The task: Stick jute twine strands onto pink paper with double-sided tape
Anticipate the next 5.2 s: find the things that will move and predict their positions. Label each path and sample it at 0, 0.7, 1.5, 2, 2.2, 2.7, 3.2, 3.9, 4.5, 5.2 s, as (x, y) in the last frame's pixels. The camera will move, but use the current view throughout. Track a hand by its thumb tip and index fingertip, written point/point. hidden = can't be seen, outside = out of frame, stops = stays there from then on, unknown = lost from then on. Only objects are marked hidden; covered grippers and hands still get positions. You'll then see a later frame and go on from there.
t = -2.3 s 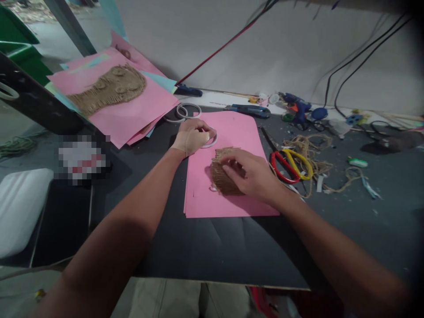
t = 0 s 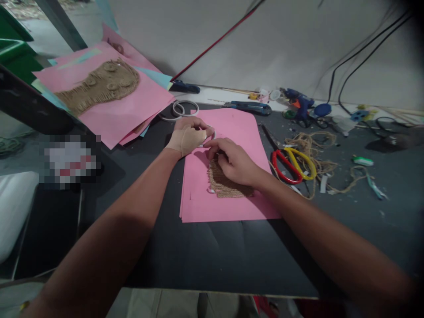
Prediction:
right hand: (223, 159)/(204, 150) (222, 159)/(205, 150) (223, 160)/(206, 151) (222, 160)/(205, 152) (223, 160)/(206, 153) (222, 158)/(203, 152) (221, 159)/(204, 153) (209, 158)/(207, 157) (211, 159)/(204, 159) (217, 172)/(205, 169)

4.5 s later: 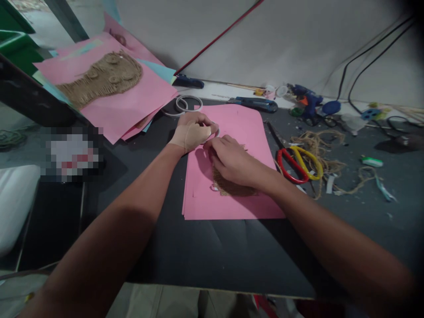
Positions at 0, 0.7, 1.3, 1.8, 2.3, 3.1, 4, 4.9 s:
white tape backing strip: (215, 188) hidden hidden (204, 205) hidden hidden hidden hidden
right hand: (214, 156)/(208, 156) (221, 170)/(209, 166) (198, 210)/(193, 213) (183, 260)/(188, 264) unknown

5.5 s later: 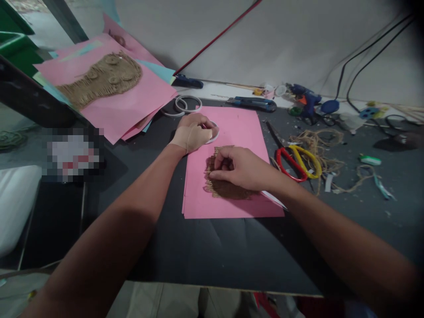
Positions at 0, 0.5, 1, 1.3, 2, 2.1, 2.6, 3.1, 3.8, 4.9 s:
right hand: (210, 176)/(218, 173) (210, 170)/(218, 169) (218, 154)/(221, 157) (212, 189)/(214, 158) (198, 204)/(208, 158) (198, 208)/(207, 160) (203, 203)/(205, 156) (209, 199)/(210, 154) (216, 224)/(208, 171) (223, 225)/(208, 195)

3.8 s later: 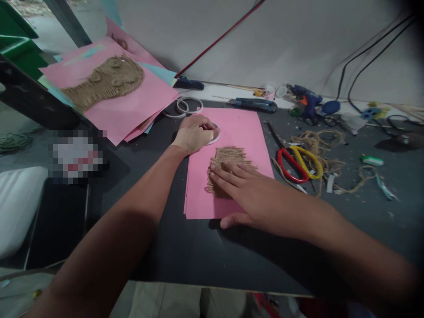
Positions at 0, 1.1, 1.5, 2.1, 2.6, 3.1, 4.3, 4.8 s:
right hand: (217, 224)/(209, 172) (225, 226)/(210, 195) (222, 225)/(209, 193) (220, 237)/(209, 190) (214, 229)/(206, 187) (221, 220)/(208, 188) (203, 178)/(214, 146) (207, 179)/(215, 146)

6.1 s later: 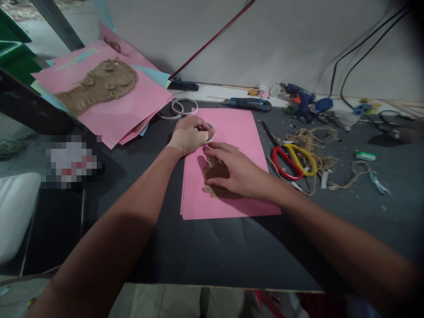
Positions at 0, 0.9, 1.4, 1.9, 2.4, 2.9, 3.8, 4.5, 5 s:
right hand: (208, 181)/(201, 154) (204, 181)/(208, 155) (204, 175)/(209, 149) (207, 168)/(212, 148) (208, 165)/(212, 150) (205, 167)/(211, 152) (211, 160)/(212, 156) (201, 179)/(206, 167) (233, 176)/(240, 149)

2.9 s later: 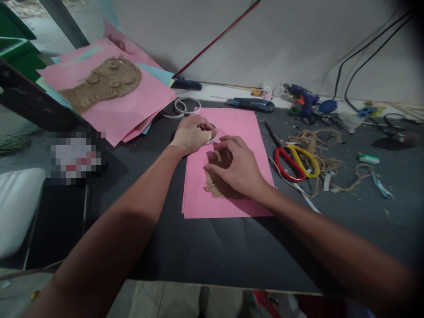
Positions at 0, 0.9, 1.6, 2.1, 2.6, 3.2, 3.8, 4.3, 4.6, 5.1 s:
white double-sided tape roll: (207, 133) (207, 134) (207, 134) (206, 133) (207, 132) (207, 132) (205, 132) (210, 135) (214, 137) (239, 159)
right hand: (207, 167)/(214, 151) (213, 159)/(215, 156) (203, 179)/(208, 167) (235, 176)/(242, 149) (231, 174)/(241, 153) (238, 169)/(241, 151) (238, 171)/(239, 154) (239, 168)/(240, 157) (246, 161)/(245, 151) (245, 164)/(245, 148)

